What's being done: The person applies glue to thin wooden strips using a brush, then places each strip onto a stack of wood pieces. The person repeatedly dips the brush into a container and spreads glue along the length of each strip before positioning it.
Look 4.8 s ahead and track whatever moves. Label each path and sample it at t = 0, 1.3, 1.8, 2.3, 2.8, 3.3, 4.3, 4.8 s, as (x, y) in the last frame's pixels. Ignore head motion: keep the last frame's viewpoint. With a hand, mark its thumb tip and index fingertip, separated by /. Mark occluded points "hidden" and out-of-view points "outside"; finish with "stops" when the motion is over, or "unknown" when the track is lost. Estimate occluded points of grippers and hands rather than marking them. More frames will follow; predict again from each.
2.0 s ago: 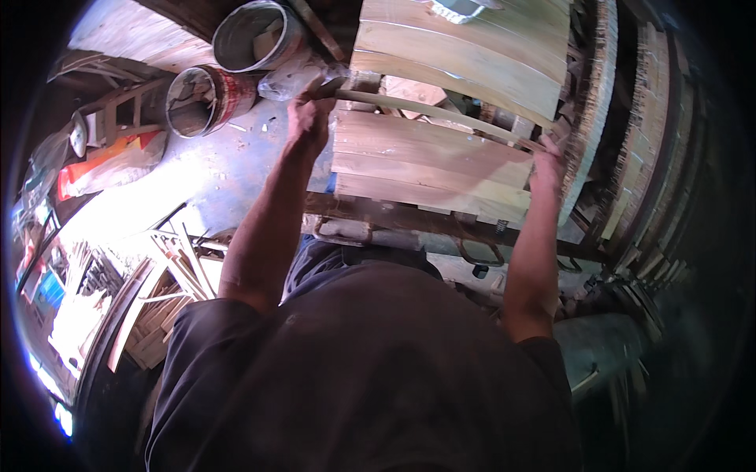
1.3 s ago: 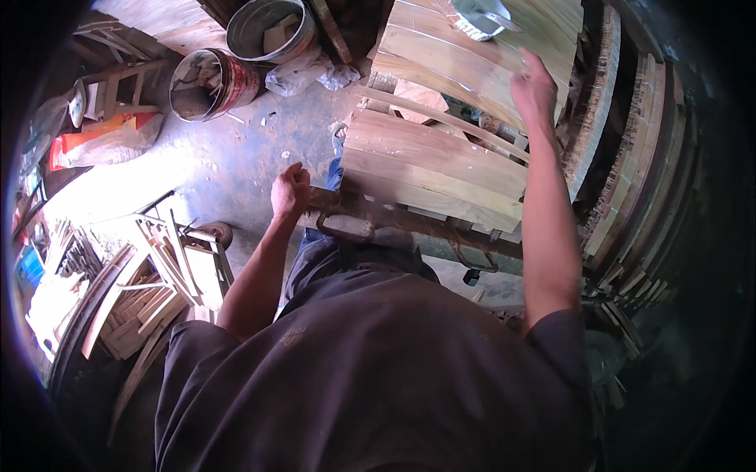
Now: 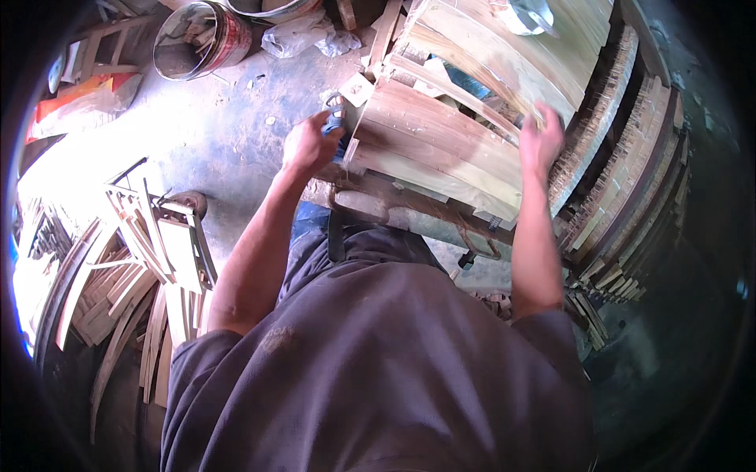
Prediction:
narrow wooden strip: (454, 92) (454, 92) (454, 92) (454, 92) (454, 92) (454, 92) (450, 151) (446, 145)
wide wooden strip: (444, 127) (491, 112) (507, 83) (504, 60) (497, 63) (510, 60) stops
left hand: (341, 133)/(329, 115) (359, 65)/(370, 41) (370, 23)/outside (412, 14)/outside outside/(399, 8) outside (361, 119)/(363, 105) (345, 125)/(347, 103)
right hand: (531, 116)/(536, 104) (571, 190)/(581, 174) (574, 175)/(591, 153) (575, 129)/(577, 123) (573, 123)/(573, 119) (568, 128)/(572, 115) (521, 196)/(520, 182) (562, 74)/(570, 59)

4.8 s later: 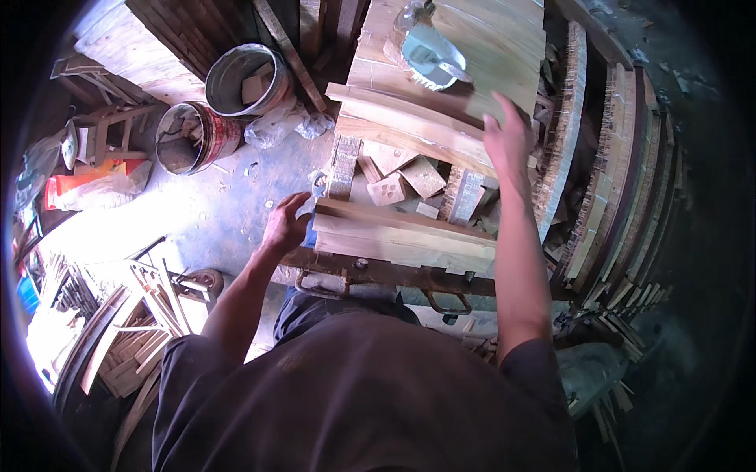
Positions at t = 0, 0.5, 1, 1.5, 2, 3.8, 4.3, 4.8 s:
glue brush: (451, 70) (451, 64) (463, 68) (422, 93) (391, 96) (377, 111) (424, 119) (353, 103)
left hand: (308, 216)/(308, 197) (287, 246)/(284, 237) (285, 240)/(282, 231) (286, 238)/(283, 231) (286, 237)/(282, 228) (283, 238)/(279, 229) (286, 240)/(283, 230) (306, 153)/(289, 125)
right hand: (492, 116)/(496, 96) (460, 74)/(452, 65) (496, 76)/(487, 76) (467, 100)/(461, 101) (427, 90)/(427, 88) (409, 122)/(409, 116) (447, 133)/(443, 124) (385, 119)/(382, 109)

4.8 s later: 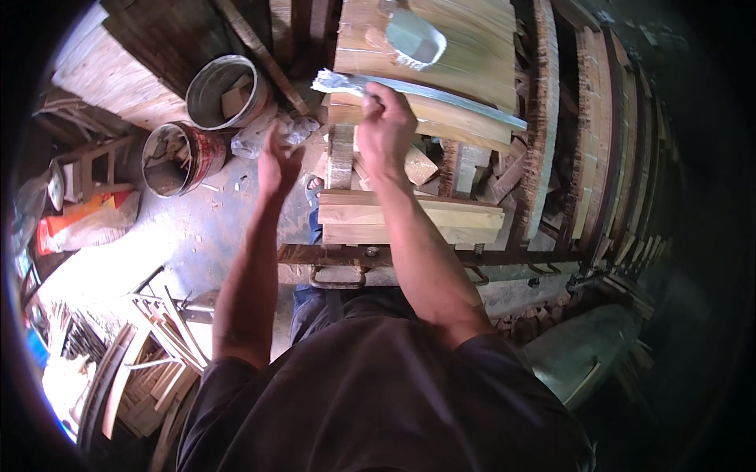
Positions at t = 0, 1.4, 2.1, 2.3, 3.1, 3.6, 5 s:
wide wooden strip: (428, 101) (424, 97) (430, 104) (428, 104) (424, 160) (426, 154) (416, 139)
glue brush: (347, 86) (450, 102) (545, 155) (533, 126) (512, 165) (514, 156) (507, 182)
left hand: (301, 149)/(280, 124) (327, 95)/(325, 79) (322, 95)/(321, 81) (320, 94)/(317, 77) (335, 171)/(326, 148) (342, 164)/(326, 131) (317, 199)/(315, 184)
right hand: (379, 99)/(375, 89) (462, 121)/(465, 105) (547, 170)/(551, 167) (530, 148)/(533, 145) (512, 188)/(511, 182) (514, 176)/(511, 170) (514, 207)/(514, 202)

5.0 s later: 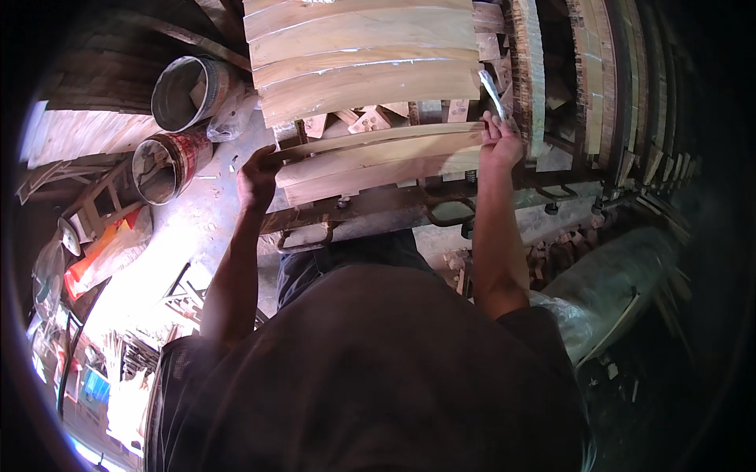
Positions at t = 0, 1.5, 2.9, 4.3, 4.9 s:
narrow wooden strip: (378, 138) (354, 100) (345, 87) (370, 90) (372, 89)
glue brush: (493, 94) outside (302, 91) (482, 82) (272, 106)
left hand: (278, 163)/(273, 149) (268, 139)/(268, 130) (273, 115)/(266, 99) (268, 115)/(265, 101) (275, 114)/(272, 103)
right hand: (507, 123)/(506, 117) outside (314, 80)/(326, 79) (500, 91)/(506, 88) (284, 107)/(277, 99)

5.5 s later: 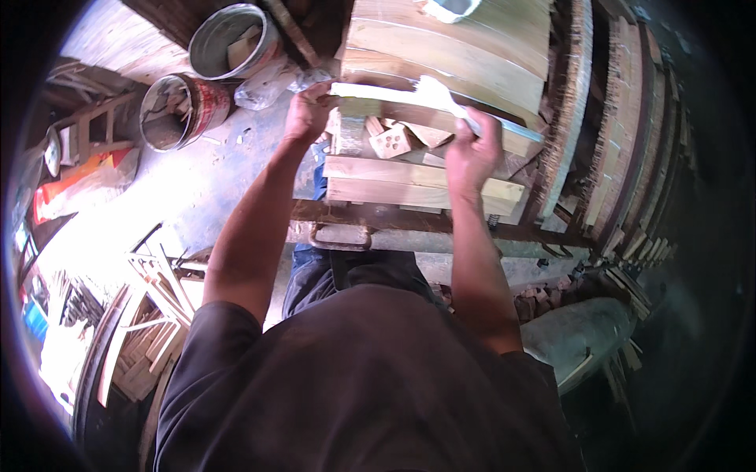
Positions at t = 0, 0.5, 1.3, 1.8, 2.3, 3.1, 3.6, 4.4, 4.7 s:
narrow wooden strip: (432, 110) (439, 114) (432, 110) (444, 114) (438, 107) (441, 113) (441, 142) (429, 144) (429, 143)
glue brush: (446, 103) (573, 161) (534, 142) (360, 95) (439, 96) (460, 11) stops
left hand: (338, 101)/(339, 86) (333, 99)/(333, 85) (333, 100)/(334, 87) (334, 101)/(338, 85) (349, 103)/(345, 84) (343, 104)/(341, 84) (336, 135)/(334, 125) (346, 146)/(339, 127) (348, 145)/(340, 126)
right hand: (461, 120)/(469, 111) (574, 173)/(578, 170) (541, 158)/(548, 155) (379, 105)/(384, 97) (464, 109)/(470, 98) (557, 142)/(559, 140) (516, 167)/(521, 161) (502, 166)/(503, 164) (504, 166)/(505, 163)

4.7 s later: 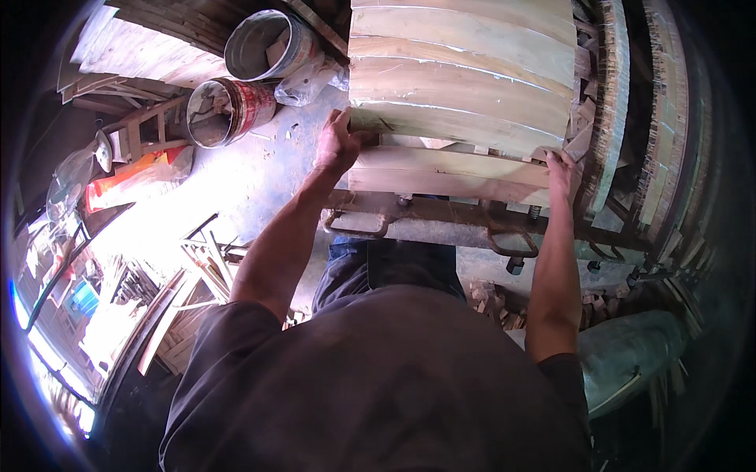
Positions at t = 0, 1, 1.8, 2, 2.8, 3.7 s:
narrow wooden strip: (456, 127) (456, 104) stops
pale wooden strip: (451, 165) (458, 168) (440, 122) (428, 121) stops
glue brush: outside outside outside outside outside (429, 32)
left hand: (368, 134)/(360, 116) (350, 161)/(349, 157) (329, 130)/(315, 111) (320, 169)/(311, 157) (324, 189)/(318, 183) (312, 183)/(309, 176)
right hand: (548, 152)/(550, 149) (554, 180)/(555, 173) (570, 146)/(576, 129) (529, 60)/(532, 35) outside (488, 38)/(479, 43)

